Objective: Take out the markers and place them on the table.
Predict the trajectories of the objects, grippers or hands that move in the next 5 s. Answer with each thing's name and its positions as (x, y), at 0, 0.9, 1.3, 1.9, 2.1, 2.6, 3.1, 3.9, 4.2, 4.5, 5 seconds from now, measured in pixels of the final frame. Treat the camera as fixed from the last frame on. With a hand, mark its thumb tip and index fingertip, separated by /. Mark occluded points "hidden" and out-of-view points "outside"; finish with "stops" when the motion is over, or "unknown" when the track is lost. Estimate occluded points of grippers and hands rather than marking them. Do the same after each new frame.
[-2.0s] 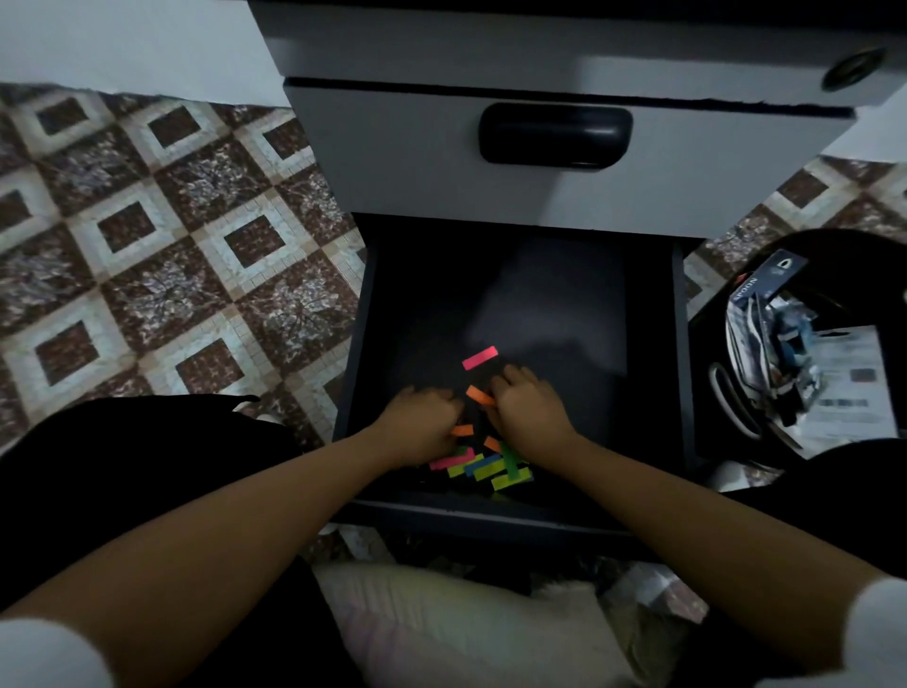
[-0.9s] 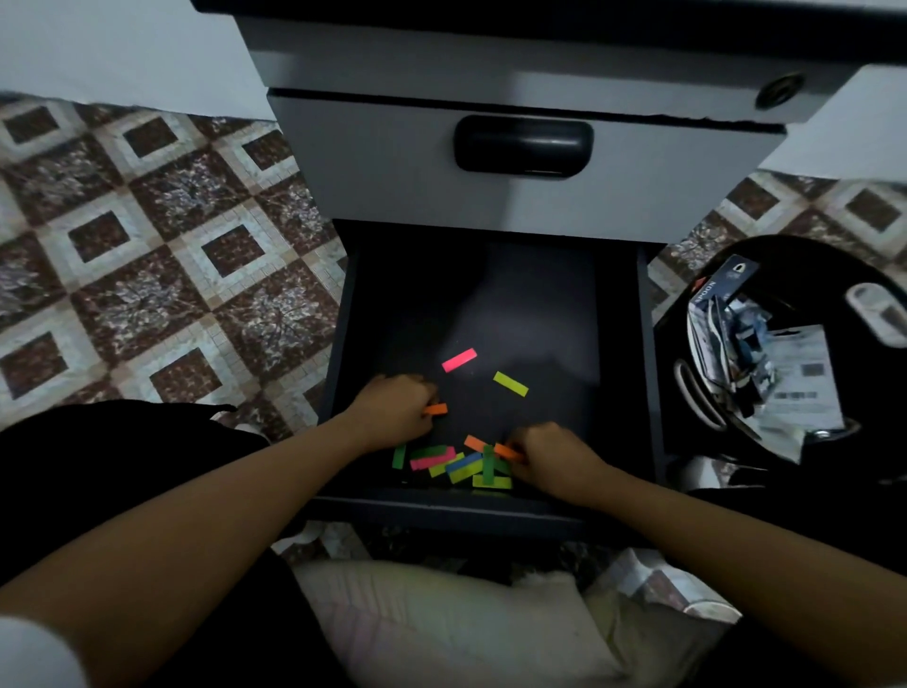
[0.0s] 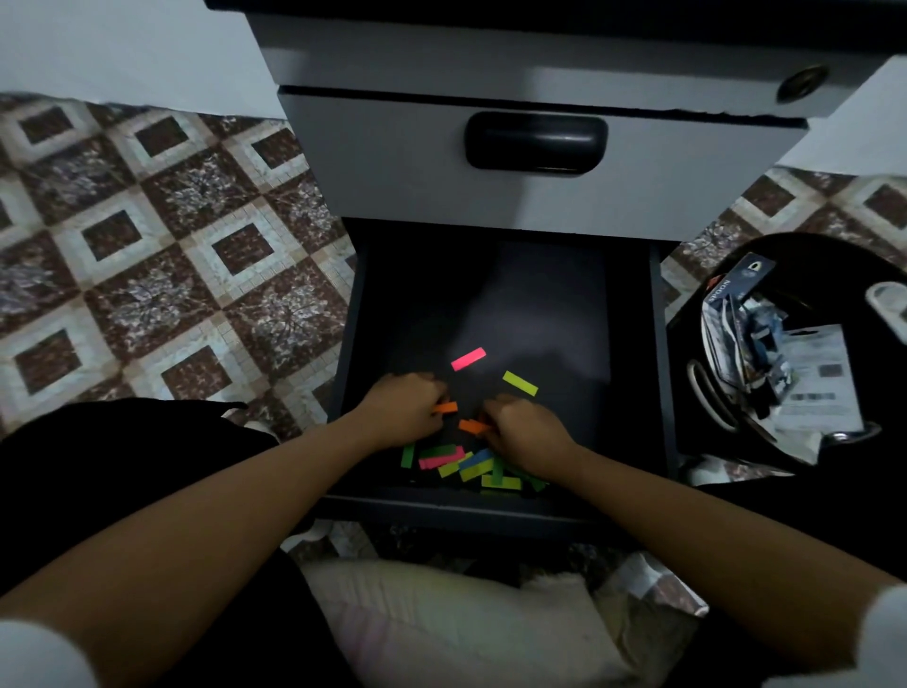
orange page marker strips: (446, 407) (452, 416) (451, 415) (450, 415) (449, 414) (447, 396) (456, 348) outside outside outside outside
orange page marker strips: (473, 427) (513, 409) (513, 408) (511, 410) (516, 406) (522, 374) (540, 310) outside outside outside outside
left hand: (444, 407)/(442, 396) (452, 417)/(455, 407) (447, 417)/(450, 408) (447, 418)/(450, 405) (446, 415)/(452, 403) (445, 401)/(448, 390) (448, 362)/(460, 335) outside outside outside outside
right hand: (476, 423)/(486, 416) (513, 408)/(522, 407) (516, 407)/(522, 402) (517, 420)/(524, 398) (518, 413)/(529, 394) (526, 380)/(536, 373) (557, 334)/(554, 321) outside outside outside outside

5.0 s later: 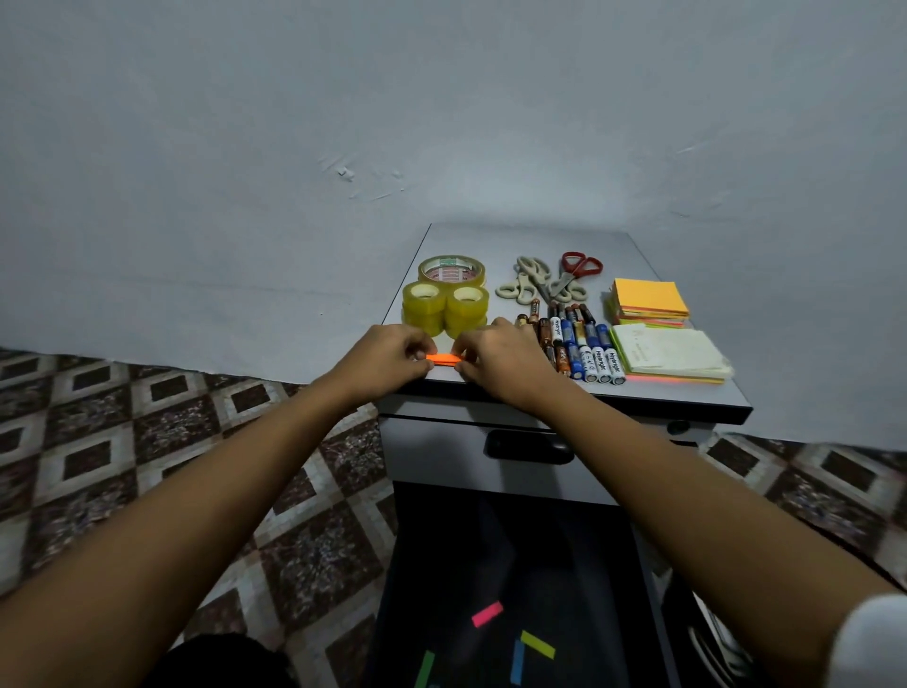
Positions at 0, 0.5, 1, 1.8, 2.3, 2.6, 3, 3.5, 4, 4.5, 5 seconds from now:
yellow page marker strips: (539, 644) (539, 644) (539, 644) (529, 648) outside outside outside (561, 686) outside outside outside
pink page marker strips: outside outside outside outside (469, 686) hidden hidden hidden hidden hidden hidden
left hand: (429, 360)/(436, 349) (426, 346)/(433, 340) (463, 484)/(466, 463) outside (466, 681)/(467, 660) outside/(491, 671) outside/(486, 680) outside/(486, 686) outside/(482, 685) outside/(481, 679) outside/(468, 672)
right hand: (453, 357)/(454, 345) (464, 340)/(460, 334) (513, 485)/(514, 461) (543, 651)/(544, 627) outside outside outside (571, 681)/(568, 683) outside outside outside

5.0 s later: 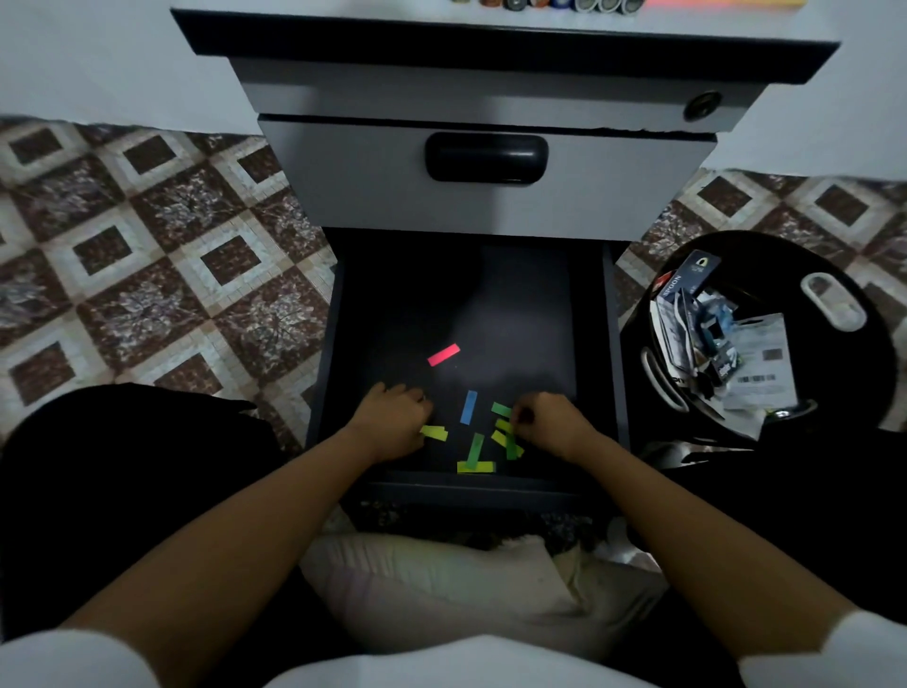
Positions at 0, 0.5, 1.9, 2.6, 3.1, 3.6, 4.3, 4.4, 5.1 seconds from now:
yellow page marker strips: (503, 426) (495, 441) (464, 445) (465, 458) (465, 467) (466, 455) (490, 233) (494, 185) outside
yellow page marker strips: (434, 433) (440, 431) (440, 415) (438, 413) (437, 414) (441, 412) (414, 232) (402, 164) outside
left hand: (426, 426)/(425, 402) (429, 429)/(427, 404) (435, 415)/(429, 398) (434, 412)/(428, 397) (433, 414)/(427, 401) (437, 412)/(428, 402) (417, 246)/(403, 243) (397, 191)/(382, 190) outside
right hand: (518, 422)/(515, 423) (492, 440)/(501, 423) (476, 444)/(461, 439) (480, 444)/(467, 441) (477, 455)/(484, 454) (471, 447)/(470, 445) (494, 239)/(493, 223) (498, 192)/(505, 166) outside

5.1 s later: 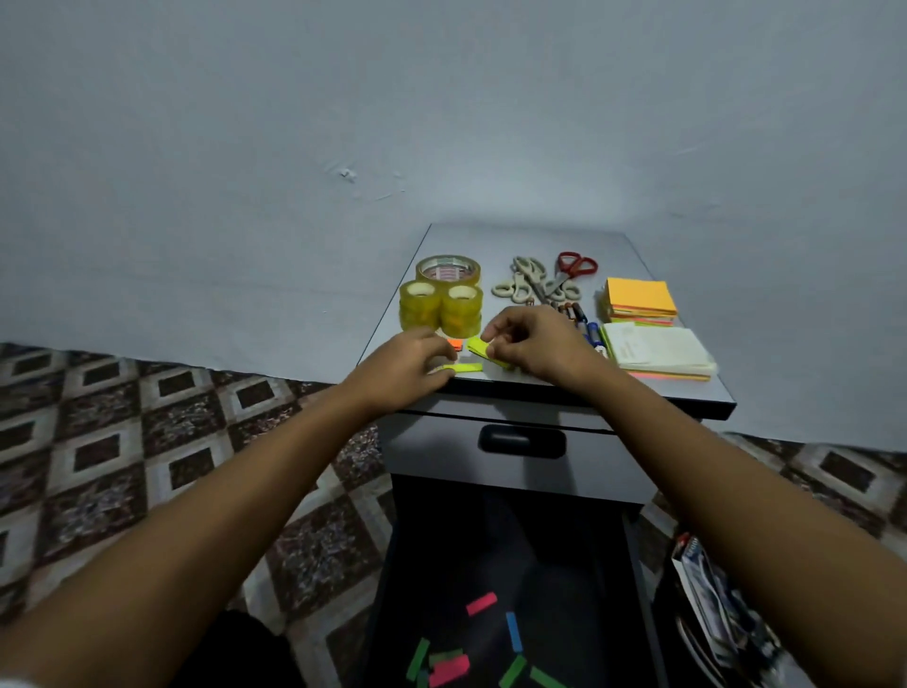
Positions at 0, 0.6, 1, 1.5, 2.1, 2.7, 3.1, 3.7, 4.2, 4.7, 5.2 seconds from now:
yellow page marker strips: (483, 349) (453, 364) (451, 364) (446, 358) (441, 348) stops
yellow page marker strips: (463, 367) (449, 366) (449, 365) (445, 360) (441, 350) hidden hidden hidden hidden hidden hidden
green page marker strips: (546, 678) (546, 678) (546, 678) (546, 678) (546, 678) (546, 678) (544, 677) (538, 669) outside outside (505, 684)
green page marker strips: (418, 658) (418, 658) (418, 658) (418, 658) (418, 658) (418, 658) hidden hidden hidden hidden (454, 653)
left hand: (451, 368)/(453, 357) (443, 366)/(442, 351) (440, 368)/(442, 354) (429, 356)/(432, 352) (425, 352)/(426, 340) (483, 568)/(484, 553) (473, 644)/(472, 629) (426, 642)/(432, 633) (427, 675)/(446, 637) (458, 672)/(452, 657) (448, 649)/(443, 638)
right hand: (488, 348)/(481, 341) (459, 355)/(449, 356) (461, 359)/(464, 352) (462, 352)/(456, 348) (459, 347)/(457, 339) (534, 597)/(528, 581) (547, 670)/(553, 671) (536, 669)/(536, 649) outside/(541, 671) outside/(546, 685) (515, 667)/(501, 653)

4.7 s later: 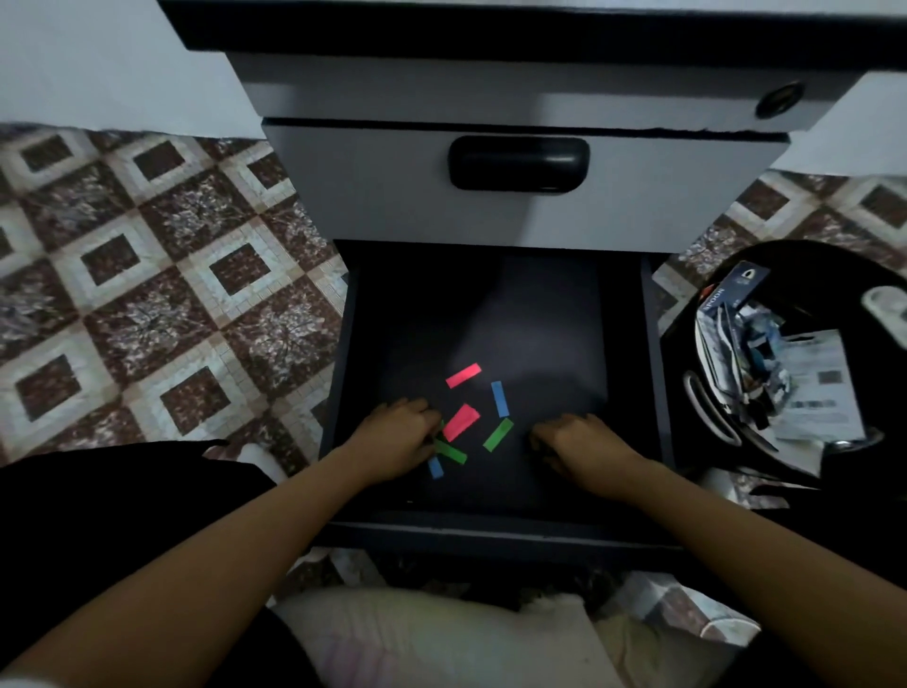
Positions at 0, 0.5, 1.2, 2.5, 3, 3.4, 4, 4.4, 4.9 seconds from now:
green page marker strips: (515, 453) (490, 446) (507, 440) (520, 456) (520, 457) (519, 458) (494, 404) (496, 400) (494, 397)
green page marker strips: hidden (434, 429) (431, 429) (454, 463) (450, 464) (442, 464) (476, 410) (492, 404) (495, 398)
left hand: (441, 440)/(434, 426) (429, 421)/(423, 411) (421, 421)/(425, 416) (452, 454)/(462, 424) (449, 455)/(459, 429) (445, 452)/(453, 436) (483, 407)/(473, 400) (491, 393)/(496, 392) (487, 401)/(489, 391)
right hand: (539, 448)/(534, 442) (501, 431)/(486, 418) (509, 439)/(505, 432) (523, 435)/(518, 431) (527, 453)/(527, 433) (528, 453)/(526, 443) (489, 411)/(495, 401) (493, 402)/(494, 392) (494, 399)/(485, 388)

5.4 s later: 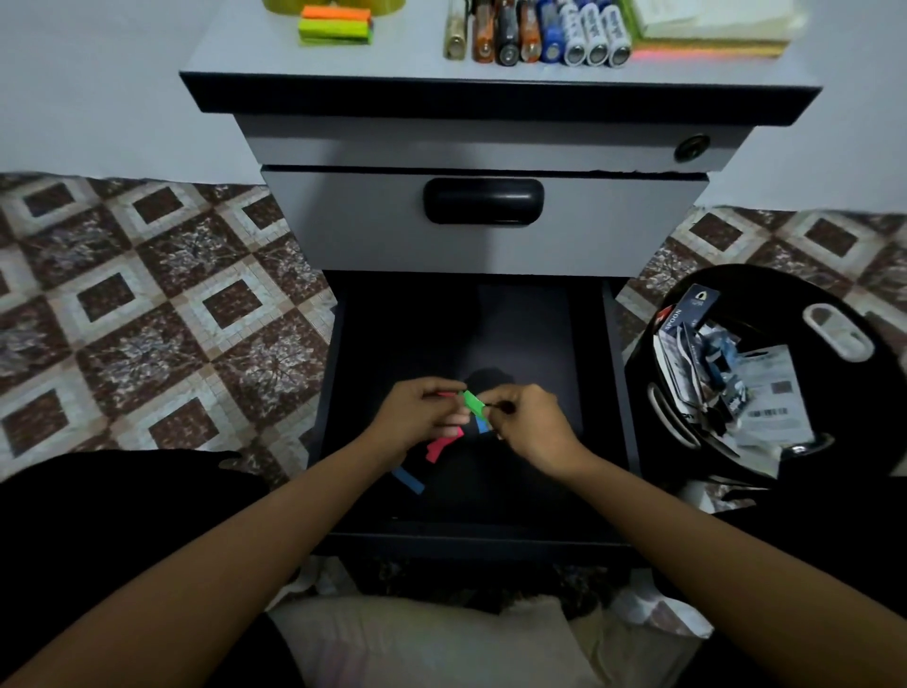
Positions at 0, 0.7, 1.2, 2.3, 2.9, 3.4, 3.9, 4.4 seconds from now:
green page marker strips: (475, 404) (463, 367) (412, 119) (331, 53) stops
green page marker strips: (475, 404) (463, 368) (410, 115) (326, 46) hidden hidden hidden hidden
blue page marker strip: (482, 423) (482, 423) (482, 423) (482, 423) (482, 423) (482, 423) (472, 408) (459, 401)
left hand: (460, 399)/(468, 387) (451, 360)/(465, 353) (389, 123)/(390, 105) (303, 48)/(315, 52) (293, 73)/(294, 54) (419, 370)/(423, 358) (450, 434)/(438, 415) (440, 444)/(438, 424)
right hand: (489, 408)/(474, 403) (479, 377)/(469, 353) (428, 123)/(425, 101) (355, 31)/(354, 46) (368, 42)/(372, 39) (473, 357)/(470, 348) (481, 413)/(487, 404) (464, 404)/(468, 389)

